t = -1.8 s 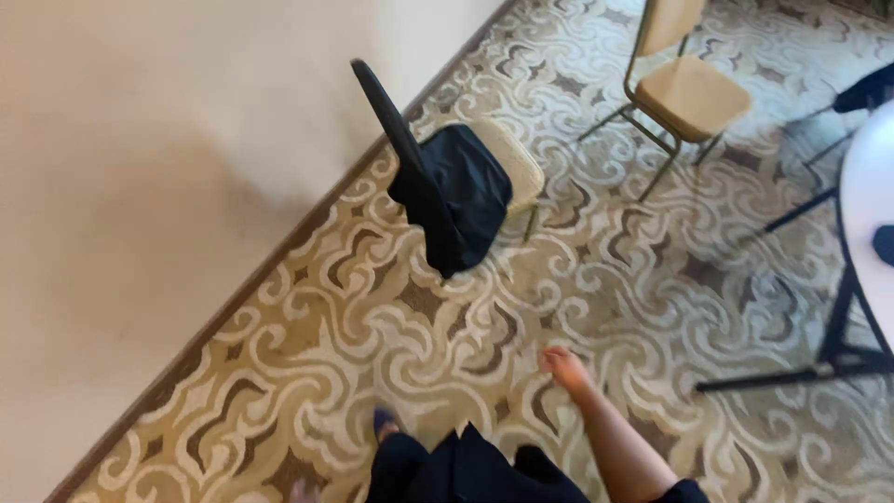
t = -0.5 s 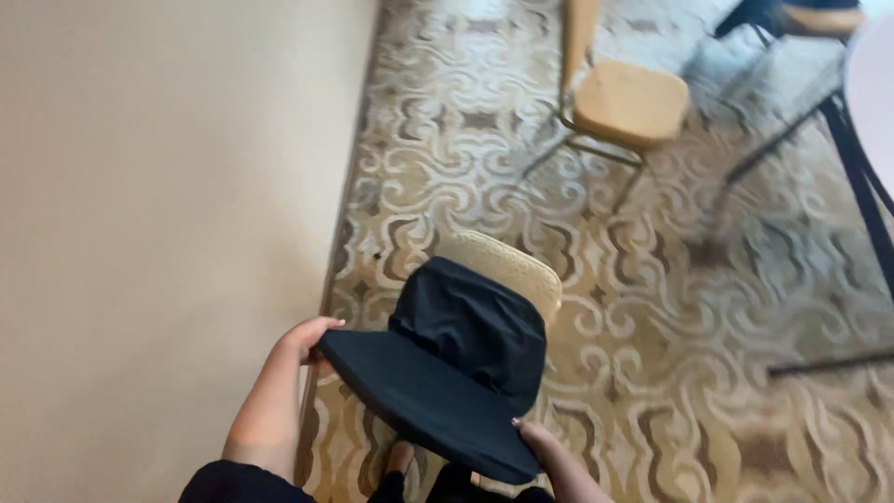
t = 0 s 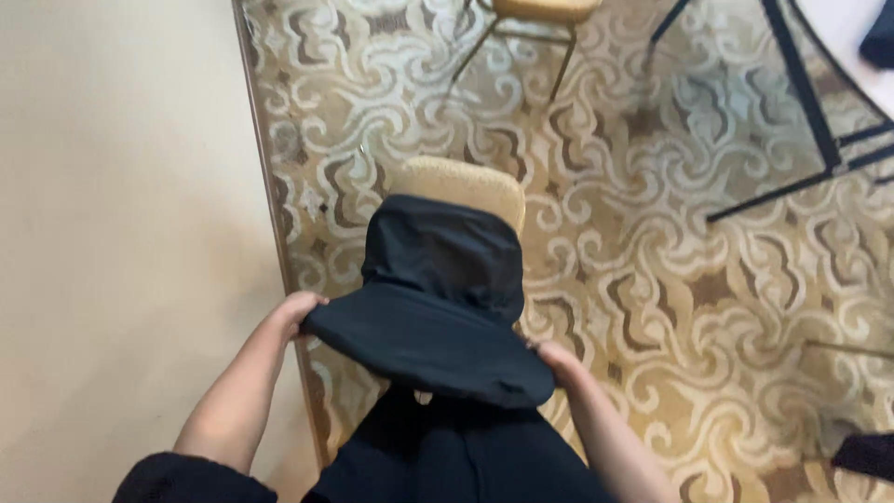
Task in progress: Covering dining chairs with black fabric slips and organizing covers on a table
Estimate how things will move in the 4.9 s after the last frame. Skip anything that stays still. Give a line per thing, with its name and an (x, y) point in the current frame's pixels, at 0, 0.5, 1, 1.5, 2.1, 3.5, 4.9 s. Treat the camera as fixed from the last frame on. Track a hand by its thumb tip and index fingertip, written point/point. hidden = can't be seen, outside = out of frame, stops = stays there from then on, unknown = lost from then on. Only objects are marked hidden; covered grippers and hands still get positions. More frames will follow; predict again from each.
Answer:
black fabric chair cover: (436, 307) (440, 309) (444, 322) stops
left hand: (332, 301)/(326, 307) (333, 299)/(329, 306) (362, 282)/(355, 295) (345, 296)/(333, 298) (315, 301)/(302, 318) (326, 307)/(350, 302) (333, 295)/(338, 302)
right hand: (534, 353)/(541, 361) (540, 354)/(544, 363) (530, 338)/(527, 348) (543, 349)/(541, 353) (563, 365)/(562, 366) (552, 365)/(543, 344) (555, 362)/(551, 366)

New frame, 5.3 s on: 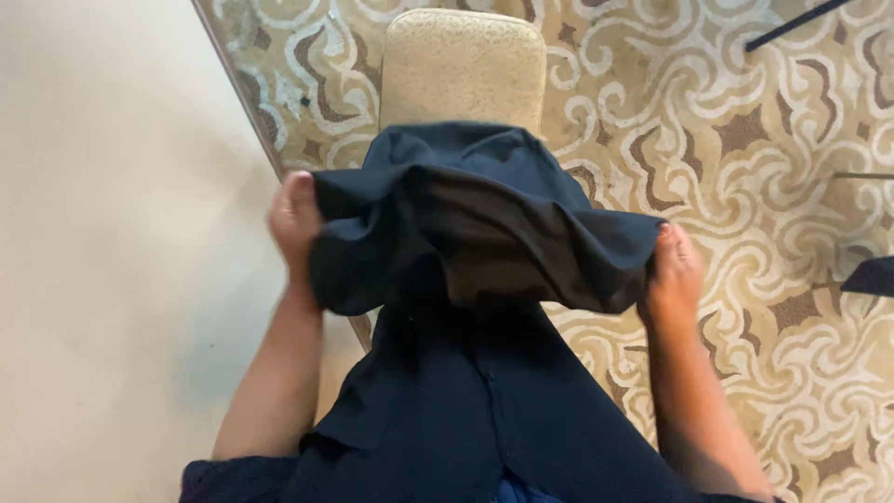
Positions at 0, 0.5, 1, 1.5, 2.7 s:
black fabric chair cover: (475, 224) (507, 222) (866, 226) outside outside
left hand: (314, 178)/(320, 188) (357, 216)/(395, 113) outside outside outside
right hand: (666, 230)/(650, 224) (657, 300)/(655, 211) outside outside outside

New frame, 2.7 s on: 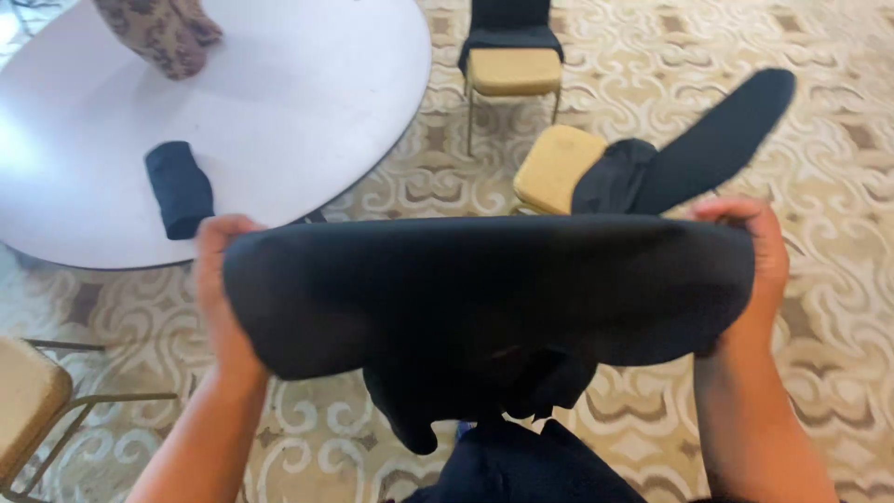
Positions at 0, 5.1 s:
black fabric chair cover: (482, 300) (348, 24)
left hand: (256, 248)/(253, 239) (259, 101)/(248, 110)

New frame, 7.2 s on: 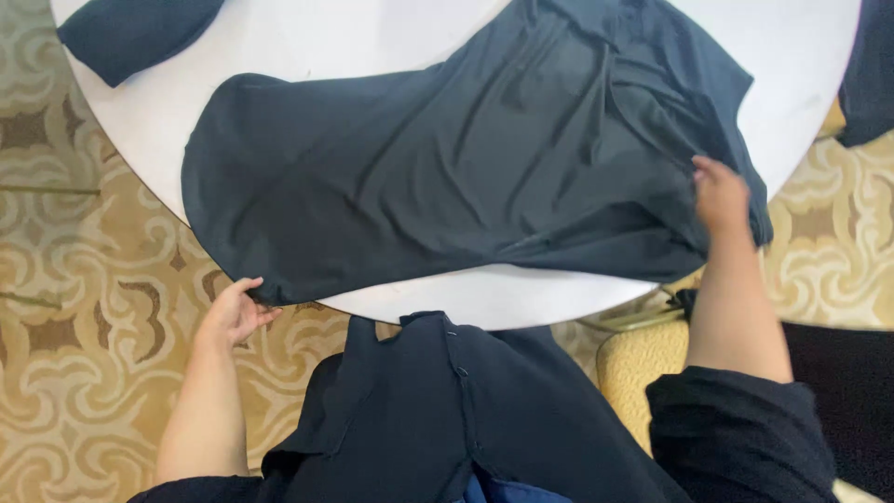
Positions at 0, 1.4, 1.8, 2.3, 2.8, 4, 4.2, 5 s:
black fabric chair cover: (482, 168) (487, 176) (486, 159) (471, 131) (492, 134) (504, 153) (498, 155) (490, 185)
left hand: (262, 280)/(273, 275) (249, 135)/(249, 106) (239, 91)/(244, 85) (327, 178)/(287, 168) (466, 242)/(461, 201) (252, 272)/(239, 262) (243, 240)/(223, 248) (212, 240)/(196, 240)
right hand: (701, 176)/(694, 164) (639, 45)/(636, 17) outside (640, 96)/(649, 64) outside (686, 256)/(689, 241) (673, 244)/(695, 210) (672, 290)/(675, 290)

